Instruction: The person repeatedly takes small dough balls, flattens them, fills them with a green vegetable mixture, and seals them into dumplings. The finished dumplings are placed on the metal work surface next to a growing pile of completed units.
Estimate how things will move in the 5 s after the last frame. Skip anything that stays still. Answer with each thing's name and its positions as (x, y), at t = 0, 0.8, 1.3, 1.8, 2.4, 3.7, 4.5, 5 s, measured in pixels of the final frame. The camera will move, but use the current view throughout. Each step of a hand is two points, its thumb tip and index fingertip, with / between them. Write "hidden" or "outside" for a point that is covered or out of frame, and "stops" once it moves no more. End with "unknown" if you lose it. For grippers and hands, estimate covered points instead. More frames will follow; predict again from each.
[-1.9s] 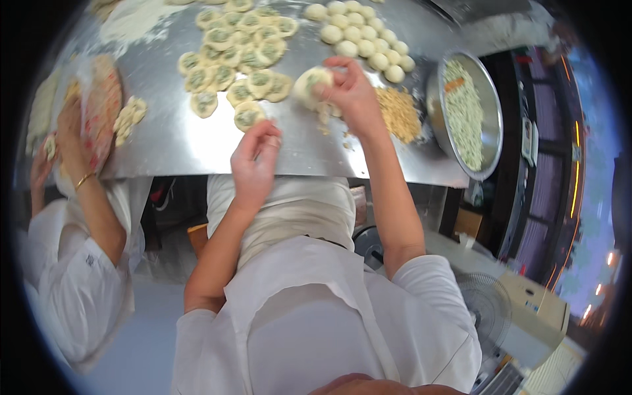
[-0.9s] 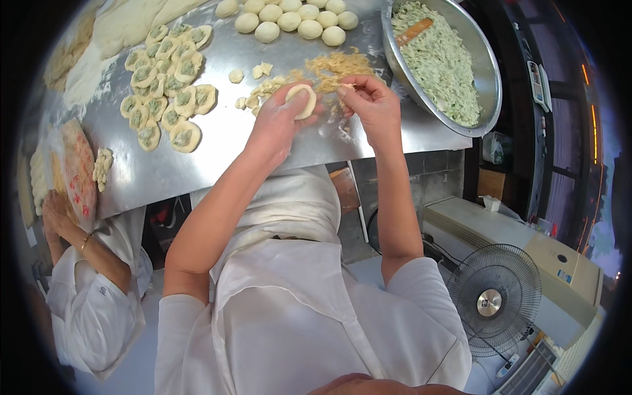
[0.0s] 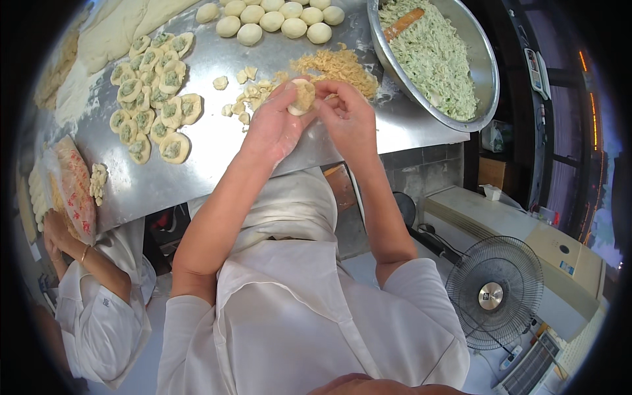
round dough wrapper with green filling: (300, 97) (279, 98) (294, 91) (285, 91) (269, 107) (269, 121) (249, 167) (224, 156)
left hand: (292, 84)/(308, 77) (270, 86)/(280, 79) (281, 76)/(298, 69) (283, 83)/(289, 72) (264, 102)/(275, 100) (260, 114)/(271, 107) (225, 152)/(249, 146) (200, 147)/(227, 134)
right hand: (317, 102)/(316, 88) (301, 62)/(300, 55) (301, 84)/(304, 76) (315, 96)/(319, 60) (256, 122)/(254, 85) (257, 143)/(264, 92) (235, 169)/(227, 153) (259, 109)/(260, 102)

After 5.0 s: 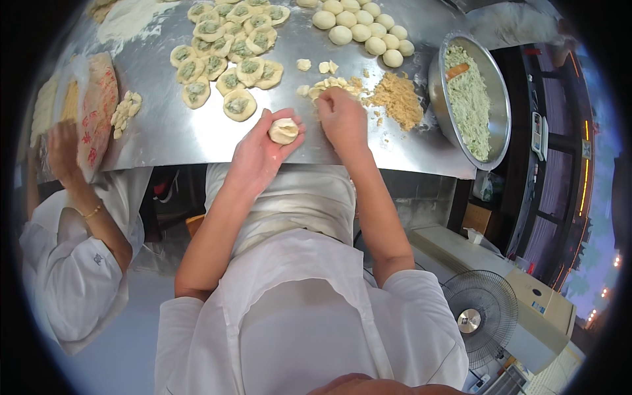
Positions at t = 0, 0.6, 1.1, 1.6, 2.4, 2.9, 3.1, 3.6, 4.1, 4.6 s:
round dough wrapper with green filling: (283, 130) (291, 118) (302, 122) (309, 121) (293, 116) (301, 123) (315, 133) (290, 144) (297, 112) (298, 99)
left hand: (266, 113)/(291, 112) (284, 106)/(299, 97) (304, 110)/(312, 105) (286, 95)/(311, 101) (275, 107)/(304, 106) (284, 111)/(313, 121) (294, 116)/(320, 127) (280, 117)/(302, 112) (291, 134)/(296, 108) (263, 138)/(268, 131)
right hand: (325, 101)/(327, 95) (304, 120)/(304, 111) (294, 127)/(294, 94) (298, 108)/(292, 94) (299, 97)/(288, 84) (303, 112)/(294, 92) (305, 119)/(294, 106) (285, 142)/(287, 106) (320, 126)/(327, 102) (289, 111)/(302, 80)

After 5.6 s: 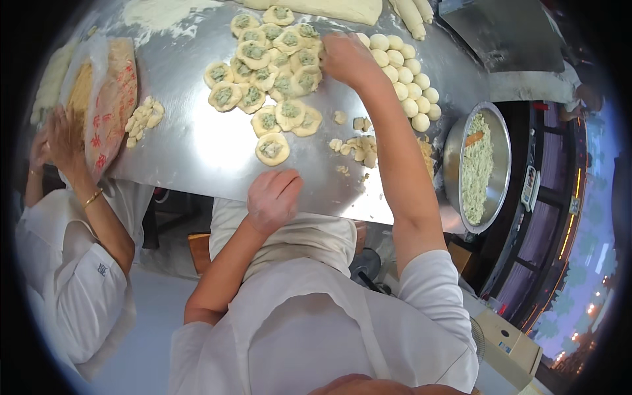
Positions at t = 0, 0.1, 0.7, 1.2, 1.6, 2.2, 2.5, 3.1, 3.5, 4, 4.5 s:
round dough wrapper with green filling: (318, 48) (315, 49) (337, 147) (345, 187) (366, 174) (387, 163) (387, 163) (384, 161) (388, 164) (391, 168) (394, 164)
left hand: (291, 188)/(300, 180) (290, 187)/(299, 181) (298, 174)/(298, 149) (348, 178)/(353, 171) (377, 175)/(373, 165) (388, 142)/(394, 146) (385, 147)/(393, 146) (385, 150)/(386, 142) (385, 145)/(391, 146) (392, 157)/(397, 152) (394, 154)/(397, 146)
right hand: (324, 51)/(326, 44) (325, 53)/(327, 43) (339, 150)/(342, 127) (389, 161)/(405, 144) (408, 151)/(411, 144) (400, 168)/(405, 159) (390, 171)/(397, 162) (401, 171)/(409, 162) (401, 168)/(403, 166) (393, 167)/(395, 163) (405, 173)/(410, 166)

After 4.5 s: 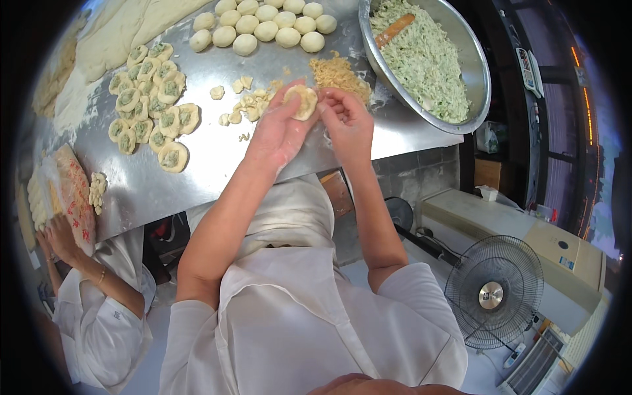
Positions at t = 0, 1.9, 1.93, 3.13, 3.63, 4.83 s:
round dough wrapper with green filling: (300, 102) (253, 147) (252, 147) (229, 138) (229, 146) (234, 167)
left hand: (295, 93)/(302, 82) (243, 133)/(260, 130) (242, 132)/(259, 131) (210, 133)/(236, 123) (205, 143)/(239, 133) (216, 151)/(236, 137)
right hand: (323, 105)/(324, 94) (243, 157)/(237, 110) (241, 159)/(235, 109) (226, 149)/(215, 110) (221, 141)/(212, 124) (230, 164)/(215, 135)

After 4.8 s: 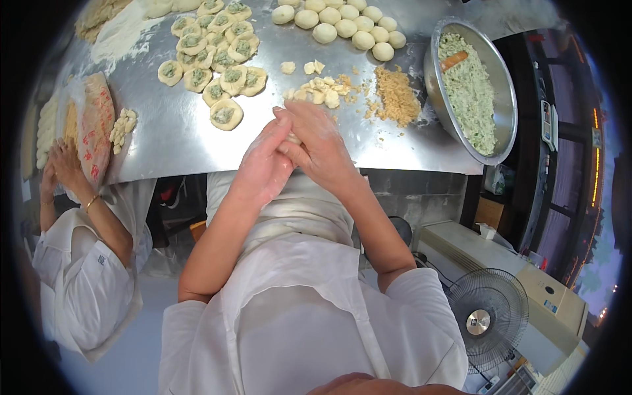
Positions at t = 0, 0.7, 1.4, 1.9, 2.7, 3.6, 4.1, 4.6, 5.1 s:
round dough wrapper with green filling: (292, 140) (276, 131) (281, 132) (285, 134) (288, 136) (280, 146) (277, 152) (263, 136) (276, 127)
left hand: (280, 119)/(299, 113) (225, 134)/(230, 124) (284, 140)/(288, 123) (255, 120)/(290, 117) (264, 111)/(293, 113) (262, 120)/(290, 128) (266, 127)/(301, 133) (255, 119)/(274, 110) (220, 135)/(214, 120)
right hand: (288, 136)/(285, 103) (270, 146)/(276, 113) (297, 105)/(270, 137) (271, 133)/(278, 110) (284, 119)/(274, 112) (288, 137)/(280, 122) (308, 98)/(309, 92) (318, 90)/(321, 78) (291, 140)/(293, 111)

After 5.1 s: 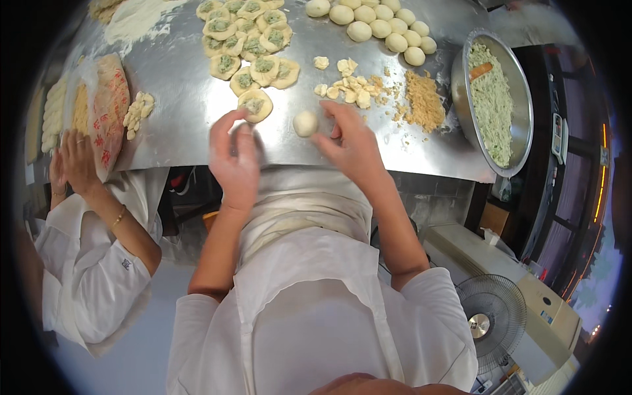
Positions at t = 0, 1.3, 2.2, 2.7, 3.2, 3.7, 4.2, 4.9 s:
round dough wrapper with green filling: (305, 123) (327, 32) stops
round dough wrapper with green filling: (255, 106) (291, 125) (392, 118) (395, 111) (392, 110) (395, 111) (402, 119) (378, 111)
left hand: (248, 128)/(242, 112) (272, 112)/(290, 101) (387, 99)/(398, 105) (392, 100)/(395, 95) (393, 102)/(394, 92) (392, 103)/(390, 98) (396, 98)/(402, 105) (382, 109)/(382, 115)
right hand: (320, 137)/(324, 108) (420, 122)/(437, 116) (422, 122)/(440, 115) (407, 128)/(419, 113) (408, 119)/(410, 113) (382, 124)/(407, 94) (378, 120)/(399, 87) (359, 117)/(373, 93)

